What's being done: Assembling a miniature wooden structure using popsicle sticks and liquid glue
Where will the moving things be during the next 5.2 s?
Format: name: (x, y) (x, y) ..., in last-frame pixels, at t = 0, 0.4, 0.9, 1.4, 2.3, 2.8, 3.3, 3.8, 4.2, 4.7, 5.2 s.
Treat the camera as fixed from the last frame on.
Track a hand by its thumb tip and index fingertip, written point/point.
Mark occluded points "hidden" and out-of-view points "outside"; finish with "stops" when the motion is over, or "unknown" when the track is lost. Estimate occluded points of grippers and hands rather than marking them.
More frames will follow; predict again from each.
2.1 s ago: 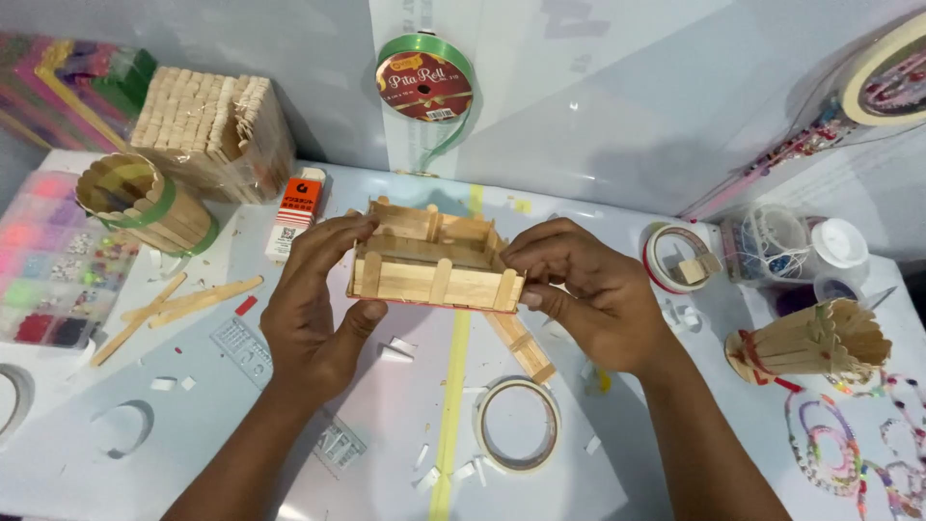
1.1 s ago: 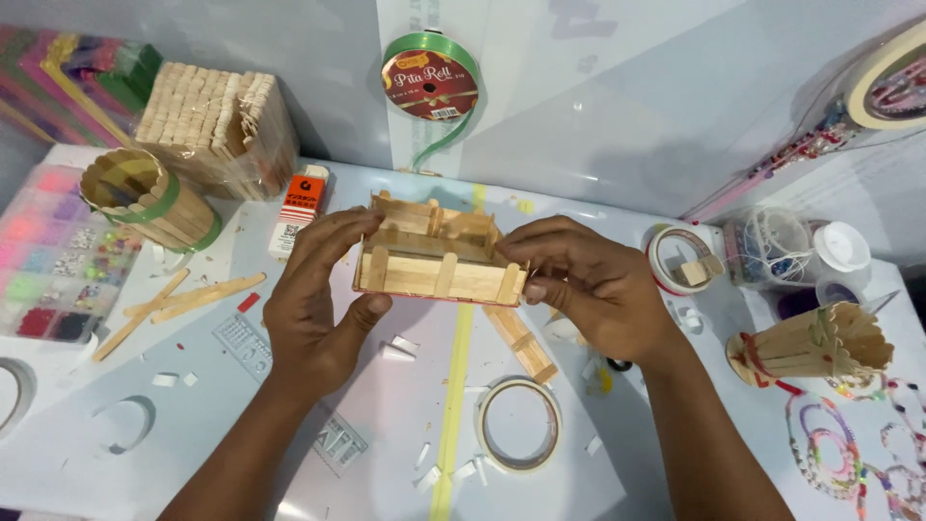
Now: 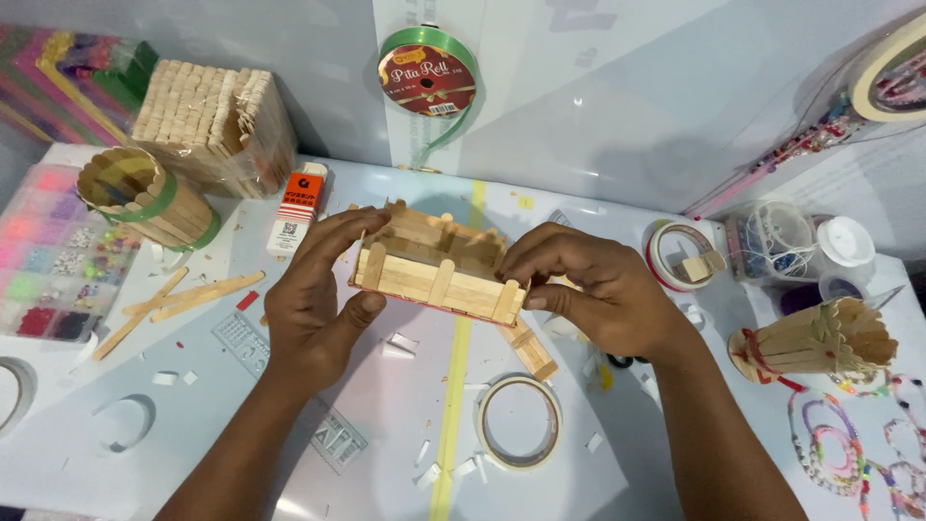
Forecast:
popsicle stick box: (440, 266) (446, 278) (444, 275) (446, 278) (446, 283) (442, 277) (441, 278) (439, 277) (439, 276) (415, 256) (436, 248)
left hand: (382, 289)/(371, 220) (385, 294)/(381, 225) (386, 295)/(380, 225) (393, 301)/(386, 232) (391, 299)/(389, 228) (387, 297)/(382, 225) (387, 298)/(382, 227) (389, 300)/(384, 228) (387, 296)/(381, 226) (357, 285)/(345, 212) (395, 288)/(388, 224)
right hand: (522, 296)/(510, 287) (516, 305)/(514, 311) (515, 315)/(514, 310) (517, 318)/(520, 317) (514, 320)/(508, 327) (517, 311)/(509, 312) (512, 311)/(505, 316) (511, 309)/(508, 315) (508, 309)/(507, 314) (505, 302)/(490, 281) (598, 346)/(582, 279)

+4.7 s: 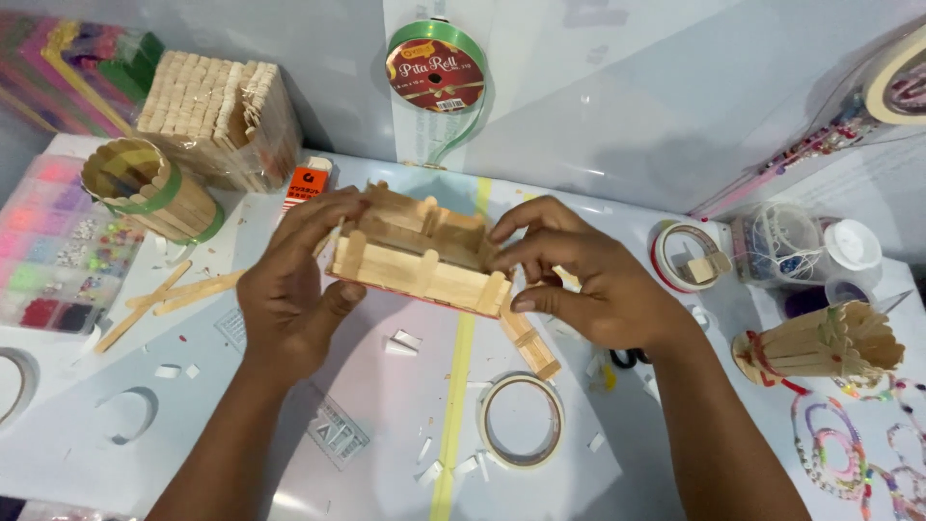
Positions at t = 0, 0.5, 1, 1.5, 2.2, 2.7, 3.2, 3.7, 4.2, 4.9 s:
popsicle stick box: (422, 253) (442, 245) (483, 273) (463, 298) (458, 282) stops
small white glue bottle: hidden (573, 316) (606, 284) (384, 165) (455, 175) (544, 277) (485, 274) (471, 274) (456, 271) (432, 254)
small white glue cap: (407, 339) (407, 339) (407, 339) (407, 339) (407, 339) (413, 296) (422, 233) (424, 239) hidden hidden
left hand: (364, 281)/(352, 207) (401, 285)/(396, 220) (424, 313)/(443, 276) (416, 324)/(445, 282) (362, 299)/(371, 283) (367, 354)/(394, 331) (435, 237)/(455, 236) (428, 240)/(455, 244) (418, 229)/(445, 247) (409, 220)/(430, 208)
right hand: (511, 301)/(497, 279) (603, 347)/(587, 279) (599, 299)/(631, 311) (375, 179)/(387, 162) (438, 193)/(457, 183) (540, 294)/(534, 276) (477, 290)/(468, 269) (464, 291)/(452, 259) (457, 283)/(434, 266) (429, 270)/(421, 254)

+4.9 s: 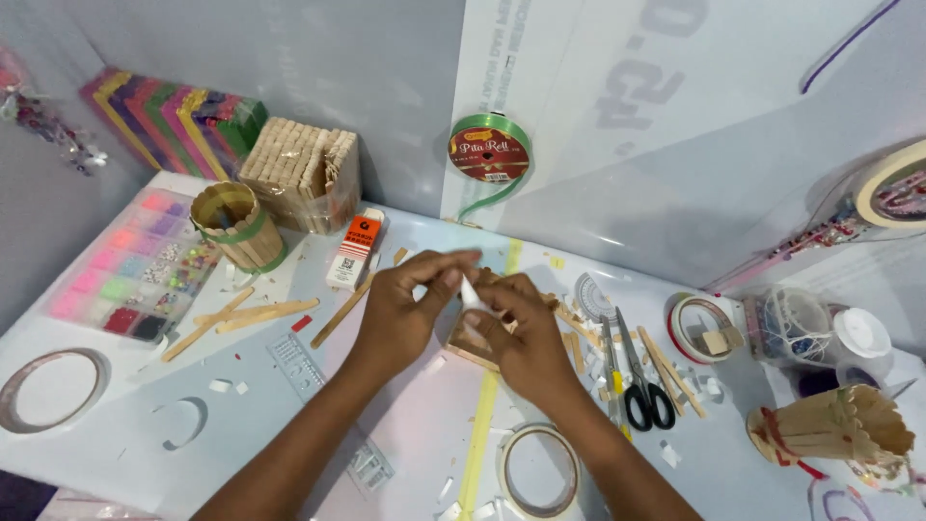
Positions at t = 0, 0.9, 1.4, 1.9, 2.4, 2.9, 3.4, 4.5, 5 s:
small white glue bottle: (475, 298) (528, 216) (531, 215) (525, 221) (401, 201) (387, 190) (388, 186) (387, 182) (373, 180)
left hand: (463, 267)/(480, 259) (415, 258)/(420, 233) (426, 264)/(432, 242) (433, 281)/(444, 258) (418, 294)/(429, 283) (423, 305)/(428, 297) stops
right hand: (470, 312)/(464, 298) (528, 230)/(535, 222) (524, 220)/(548, 221) (535, 207)/(546, 210) (407, 185)/(419, 188) (391, 171)/(403, 176) (394, 174)/(404, 180) (375, 198)/(387, 218) (372, 204)/(376, 204)

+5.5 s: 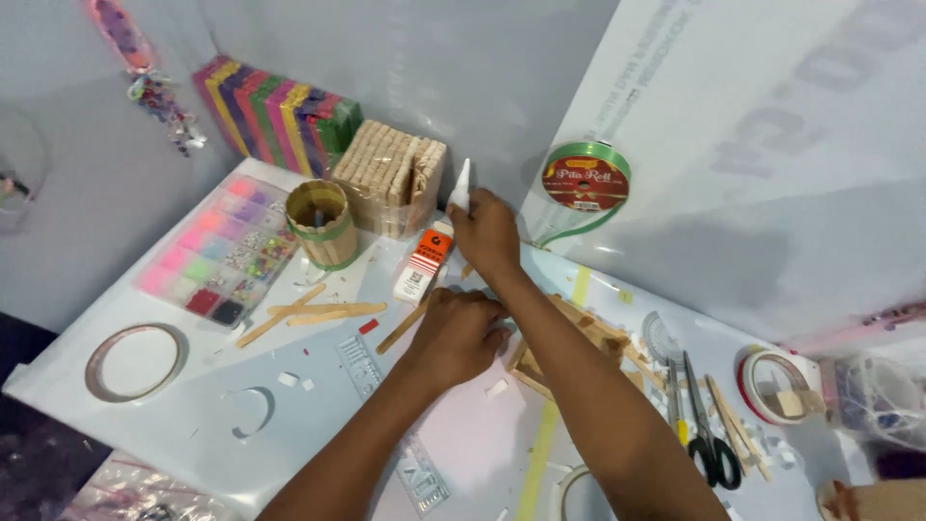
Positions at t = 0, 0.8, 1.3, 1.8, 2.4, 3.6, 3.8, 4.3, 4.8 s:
popsicle stick box: (564, 352) (564, 352) (564, 352) (584, 365) (575, 354) (546, 321) (542, 310) (552, 340) (569, 360)
small white glue bottle: (460, 192) outside outside outside outside stops
yellow utility knife: (679, 423) (679, 423) (679, 423) (679, 423) (679, 423) (679, 423) (690, 414) (684, 416) (733, 395)
black-handled scissors: (706, 436) (706, 436) (706, 436) (706, 436) (706, 436) (706, 436) (706, 436) (717, 408) (744, 450)
left hand: (500, 335)/(503, 325) (495, 347)/(491, 329) (524, 330)/(523, 312) (603, 436)/(605, 410) (599, 414)/(593, 414) (584, 371)/(585, 362) (576, 350)/(573, 341) (583, 354)/(570, 341) (572, 359)/(565, 368)
right hand: (453, 206)/(462, 205) outside (916, 420)/(911, 408) outside outside (675, 467)/(669, 450) (694, 451)/(695, 436) (673, 433)/(689, 433) (741, 427)/(729, 417)

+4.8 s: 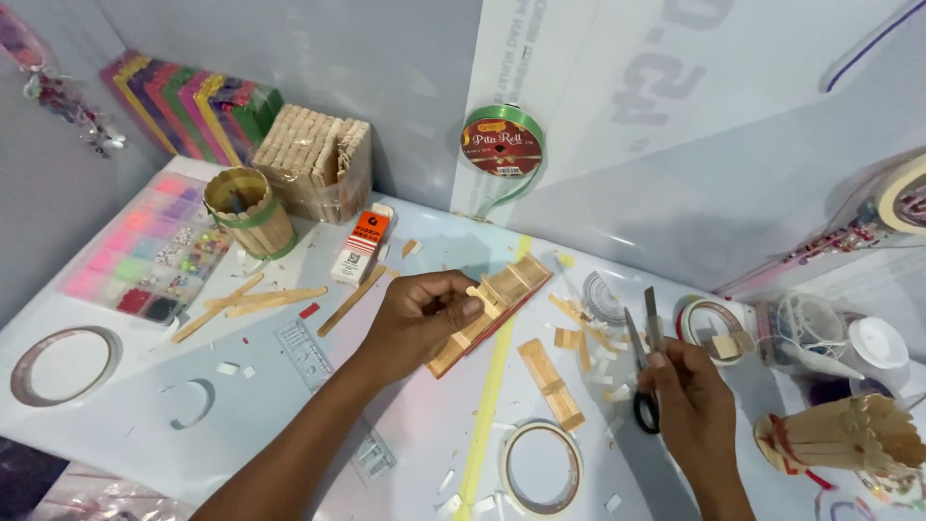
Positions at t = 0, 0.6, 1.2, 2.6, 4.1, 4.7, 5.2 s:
popsicle stick box: (488, 311) (553, 331) (583, 367) (569, 344) (563, 344) (564, 350) (569, 343)
yellow utility knife: (655, 333) (664, 373) (656, 405) (625, 401) (647, 378) (642, 377) (656, 390)
black-handled scissors: (644, 373) (683, 357) stops
left hand: (479, 305)/(474, 314) (486, 344)/(490, 349) (510, 377)/(515, 379) (566, 394)/(570, 365) (541, 372)/(529, 308) (540, 379)/(538, 325) (526, 352)/(526, 307)
right hand: (660, 360)/(652, 353) (623, 369)/(617, 355) (592, 405)/(621, 346) (564, 397)/(576, 359) (585, 377)/(599, 342) (585, 370)/(594, 333) (591, 384)/(612, 343)

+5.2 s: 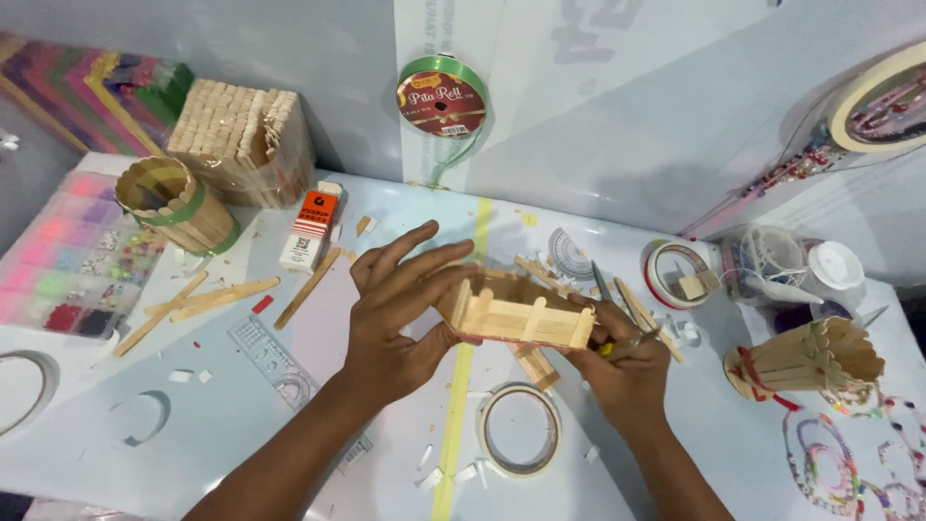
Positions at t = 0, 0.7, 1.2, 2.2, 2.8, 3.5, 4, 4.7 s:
popsicle stick box: (518, 310) (504, 299) (490, 306) (446, 352) (455, 360) (457, 336) (485, 320) (408, 273)
yellow utility knife: (619, 344) (602, 379) (566, 381) hidden (583, 339) (577, 325) (575, 312) (527, 320)
left hand: (480, 323)/(477, 276) (488, 321)/(455, 225) (508, 376)/(437, 223) (392, 364)/(501, 271) (382, 374)/(509, 282) (422, 296)/(474, 266) (491, 332)/(500, 307) (441, 322)/(445, 320)
right hand: (560, 343)/(577, 300) (532, 363)/(565, 343) (497, 371)/(531, 355) (584, 332)/(579, 361) (532, 366)/(540, 307) (525, 359)/(533, 309) (522, 333)/(538, 306) (540, 341)/(522, 319)

